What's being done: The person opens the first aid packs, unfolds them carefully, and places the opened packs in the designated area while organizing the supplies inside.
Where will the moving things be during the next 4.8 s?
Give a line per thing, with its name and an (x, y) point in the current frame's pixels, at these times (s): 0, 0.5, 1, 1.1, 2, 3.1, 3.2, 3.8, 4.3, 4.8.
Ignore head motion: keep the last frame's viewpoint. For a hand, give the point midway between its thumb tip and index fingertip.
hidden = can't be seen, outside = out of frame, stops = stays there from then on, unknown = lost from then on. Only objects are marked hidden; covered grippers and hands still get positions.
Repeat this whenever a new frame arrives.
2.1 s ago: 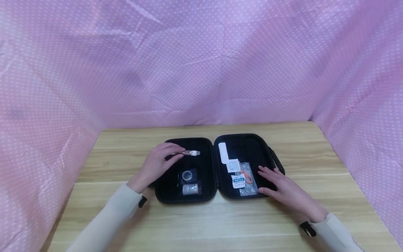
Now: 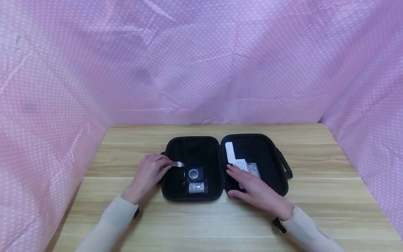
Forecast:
clear pack of cotton swabs: (174, 164) (175, 165) (183, 166) (187, 166) (190, 165) (203, 162) (202, 162) (213, 166) stops
left hand: (168, 166) (170, 167) (177, 166) (180, 166) (175, 165) (184, 167) (183, 167) (188, 158) (211, 158) (234, 168)

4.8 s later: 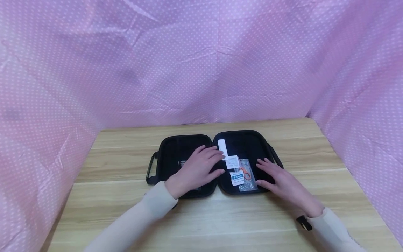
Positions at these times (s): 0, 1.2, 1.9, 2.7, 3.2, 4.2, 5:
white wipe packet with blue stripe: (237, 178) (238, 178) (235, 173) (205, 162) (189, 159) (170, 153) (173, 156)
left hand: (223, 165) (236, 181) (233, 177) (202, 168) (185, 164) (166, 157) (169, 159)

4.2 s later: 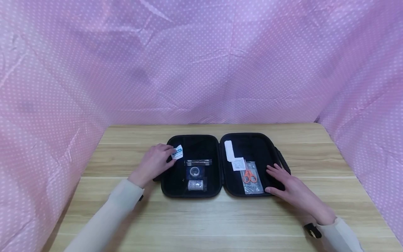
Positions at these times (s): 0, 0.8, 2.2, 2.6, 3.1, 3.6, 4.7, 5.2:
white wipe packet with blue stripe: (178, 152) (180, 155) (186, 152) (191, 154) (193, 153) (197, 153) stops
left hand: (173, 156) (176, 158) (180, 150) (185, 150) (184, 148) (186, 147) (205, 149) (224, 152)

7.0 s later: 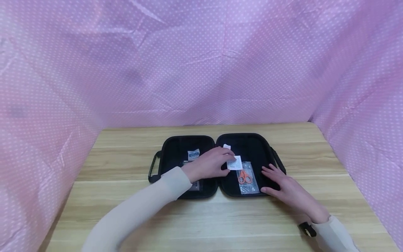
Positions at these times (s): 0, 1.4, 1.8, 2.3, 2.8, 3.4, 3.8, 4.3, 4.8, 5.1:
white square wipe packet: (234, 163) (179, 148) (171, 149) (174, 153) (182, 154) (185, 155) (186, 155) stops
left hand: (231, 167) (175, 151) (167, 152) (171, 154) (178, 155) (175, 150) (176, 150) (178, 150) (177, 148) (188, 148)

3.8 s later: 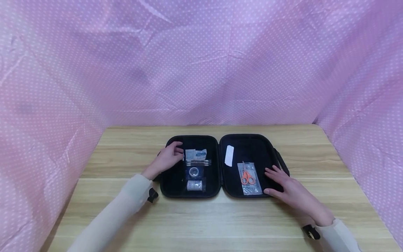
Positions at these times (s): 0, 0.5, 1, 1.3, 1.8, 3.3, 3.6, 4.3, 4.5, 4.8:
small orange-handled scissors: (246, 176) (246, 176) (246, 176) (246, 176) (246, 176) (247, 174) (248, 172) (269, 157) (270, 156) (273, 156)
left hand: (180, 150) (182, 149) (181, 147) (192, 148) (215, 157) (225, 182) stops

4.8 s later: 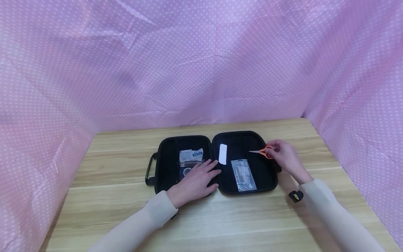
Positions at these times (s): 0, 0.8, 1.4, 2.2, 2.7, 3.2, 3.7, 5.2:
small orange-handled scissors: (264, 152) (252, 153) (250, 153) (243, 154) (240, 154) (236, 155) stops
white wrapped adhesive bandage: (223, 154) (223, 154) (223, 154) (223, 154) (223, 154) (223, 154) (223, 154) (238, 147)
right hand: (266, 149) (256, 148) (253, 147) (249, 149) (248, 148) (244, 145) (225, 146) (243, 142)

